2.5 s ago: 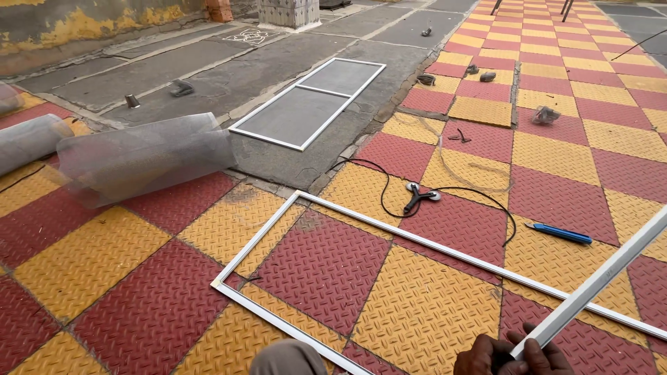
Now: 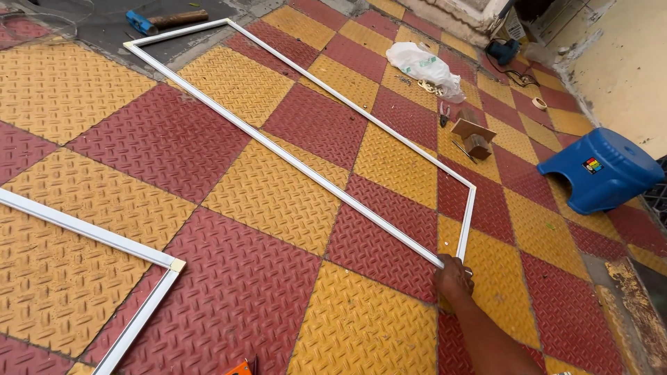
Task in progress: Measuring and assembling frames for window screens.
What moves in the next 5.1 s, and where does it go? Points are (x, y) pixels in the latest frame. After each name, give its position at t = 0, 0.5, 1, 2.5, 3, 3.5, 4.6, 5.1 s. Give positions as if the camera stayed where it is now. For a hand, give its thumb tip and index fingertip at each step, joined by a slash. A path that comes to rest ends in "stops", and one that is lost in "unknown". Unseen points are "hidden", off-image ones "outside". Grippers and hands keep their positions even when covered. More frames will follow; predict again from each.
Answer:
white rectangular screen frame: (313, 146) (284, 200) (212, 337) outside outside outside outside outside

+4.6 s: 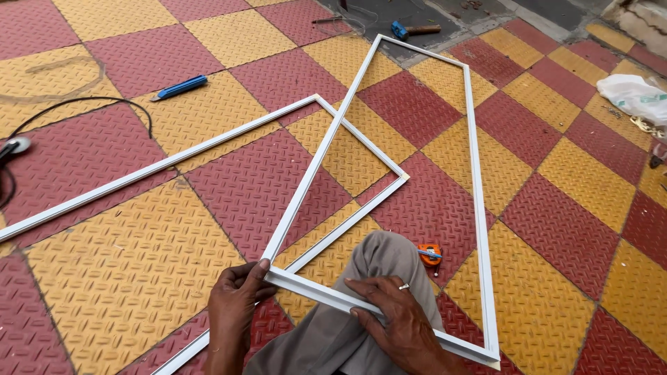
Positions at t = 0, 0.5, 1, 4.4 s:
white rectangular screen frame: (401, 177) (390, 190) (391, 187) (310, 158)
short white aluminium bar: (370, 312) (366, 313) (369, 311) (144, 273)
left hand: (261, 261)/(257, 269) (258, 270)/(260, 270) (258, 270)/(259, 269) (133, 250)/(140, 259)
right hand: (354, 313)/(348, 283) (315, 302)/(307, 277) (315, 300)/(308, 277) unknown

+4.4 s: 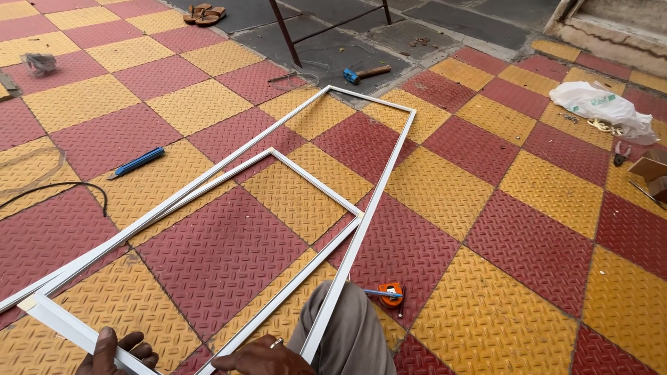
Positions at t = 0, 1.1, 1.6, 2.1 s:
white rectangular screen frame: (281, 214) (304, 208) (373, 157) (398, 150)
short white aluminium bar: (115, 352) (148, 322) (304, 232) (340, 235)
left hand: (102, 331)/(113, 338) (170, 309)/(145, 299) (298, 208)/(260, 201) (327, 213)/(313, 208)

